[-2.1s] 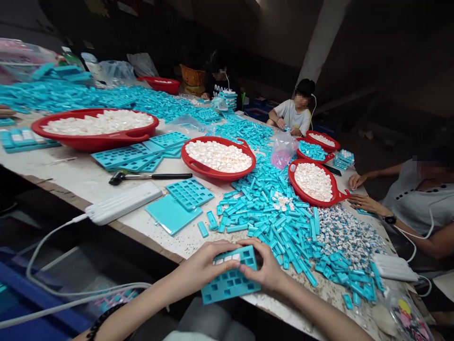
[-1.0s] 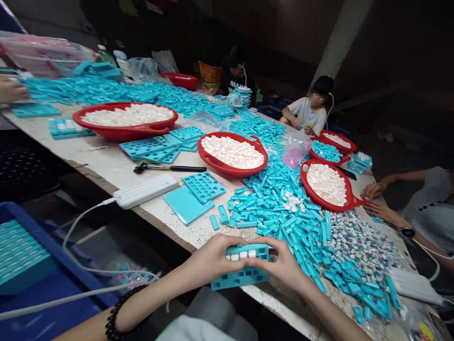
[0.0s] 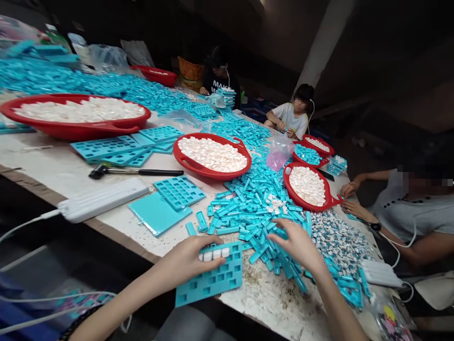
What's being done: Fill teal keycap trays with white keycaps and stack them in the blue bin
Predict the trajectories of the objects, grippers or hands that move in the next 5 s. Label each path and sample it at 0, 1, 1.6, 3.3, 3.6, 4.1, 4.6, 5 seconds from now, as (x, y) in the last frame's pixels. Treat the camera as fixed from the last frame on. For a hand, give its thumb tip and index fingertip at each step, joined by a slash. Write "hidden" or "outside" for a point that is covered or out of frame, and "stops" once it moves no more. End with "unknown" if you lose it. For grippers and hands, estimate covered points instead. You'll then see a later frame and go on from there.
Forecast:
teal keycap tray: (211, 274) (218, 282) (215, 285) (209, 284) (210, 285) (218, 285) (216, 282) (215, 281)
left hand: (225, 258)/(226, 246) (229, 259)/(236, 258) (227, 263)/(234, 251) outside/(238, 325) (212, 223)/(214, 222) (226, 269)/(233, 266) (227, 271)/(236, 264) (228, 271)/(236, 262)
right hand: (268, 235)/(270, 222) (316, 216)/(315, 216) (244, 262)/(240, 259) (239, 264)/(231, 260) (239, 264)/(230, 260) (239, 264)/(232, 252) stops

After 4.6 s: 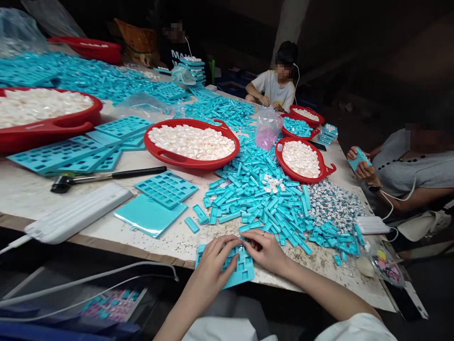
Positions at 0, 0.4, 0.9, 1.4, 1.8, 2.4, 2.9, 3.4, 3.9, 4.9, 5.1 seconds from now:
left hand: (236, 253)/(244, 245) (237, 253)/(243, 244) (238, 253)/(243, 244) (237, 252)/(243, 245) (238, 254)/(245, 246) (237, 256)/(244, 249) (238, 251)/(244, 245) (247, 241)/(253, 233) (249, 238)/(248, 233) (247, 244)/(250, 241) (246, 245)/(250, 242)
right hand: (245, 244)/(238, 237) (245, 244)/(237, 237) (247, 242)/(240, 234) (299, 222)/(298, 220) (304, 223)/(297, 221) (304, 222)/(302, 220) (262, 245)/(260, 237) (251, 252)/(258, 223) (248, 248)/(249, 240) (252, 246)/(245, 233) (252, 245)/(244, 234)

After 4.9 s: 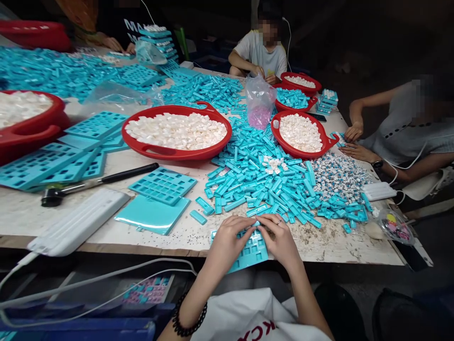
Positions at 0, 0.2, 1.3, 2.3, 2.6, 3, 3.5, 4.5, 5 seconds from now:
teal keycap tray: (241, 248) (242, 247) (240, 246) (240, 248) (241, 248) (240, 245) (239, 247) (252, 245) (253, 248)
small keyboard switch: hidden hidden hidden hidden hidden hidden (317, 193) (287, 225) (287, 225)
left hand: (256, 226)/(258, 222) (255, 226)/(259, 223) (255, 227)/(260, 223) (254, 229)/(260, 221) (252, 238)/(262, 225) (240, 227)/(249, 216) (230, 237)/(241, 226) (254, 236)/(256, 218) (258, 245)/(260, 233)
right hand: (261, 226)/(252, 216) (260, 226)/(251, 216) (259, 225)/(251, 223) (261, 228)/(257, 219) (318, 198)/(316, 194) (324, 187)/(324, 186) (316, 195)/(318, 192) (284, 232)/(290, 221) (286, 229)/(293, 224)

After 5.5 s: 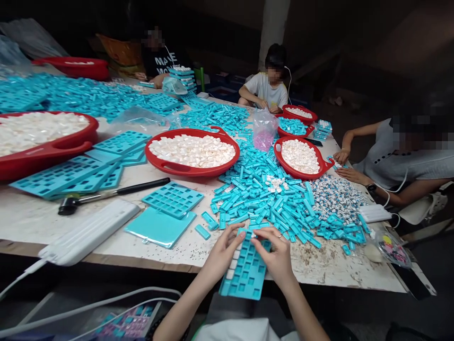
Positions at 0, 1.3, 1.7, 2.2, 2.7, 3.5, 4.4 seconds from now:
teal keycap tray: (245, 265) (242, 267) (246, 261) (251, 272) (249, 261) (251, 261) (255, 258)
left hand: (246, 232)/(246, 228) (236, 234)/(241, 235) (233, 236)/(237, 239) (235, 241)/(240, 240) (234, 233)/(238, 233) (262, 186)/(267, 184) (263, 186)/(265, 184)
right hand: (255, 239)/(252, 233) (241, 239)/(234, 237) (238, 241)/(232, 238) (240, 244)/(232, 242) (239, 237)/(232, 237) (240, 235)/(236, 234) (250, 223)/(244, 218)

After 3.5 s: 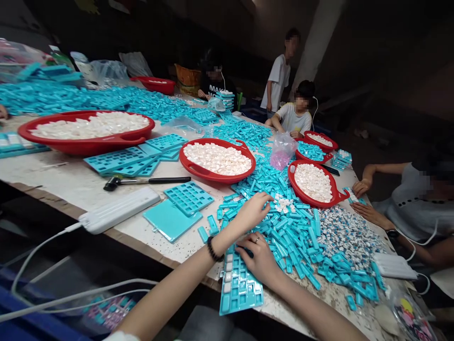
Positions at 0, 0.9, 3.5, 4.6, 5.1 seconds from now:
white keycap: hidden hidden (248, 235) (238, 243) (239, 242)
left hand: (269, 203)/(275, 203) (270, 203)/(272, 201) (248, 234)/(250, 229) (229, 255)/(238, 246) (231, 261)/(236, 240)
right hand: (237, 248)/(234, 246) (249, 238)/(245, 232) (260, 242)/(262, 224) (239, 248)/(236, 244) (240, 245)/(237, 241)

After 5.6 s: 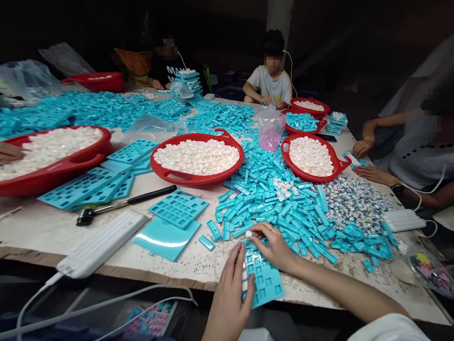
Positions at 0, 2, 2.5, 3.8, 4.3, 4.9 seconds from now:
left hand: (249, 274)/(247, 246) (245, 255)/(249, 249) (244, 258)/(253, 263) unknown

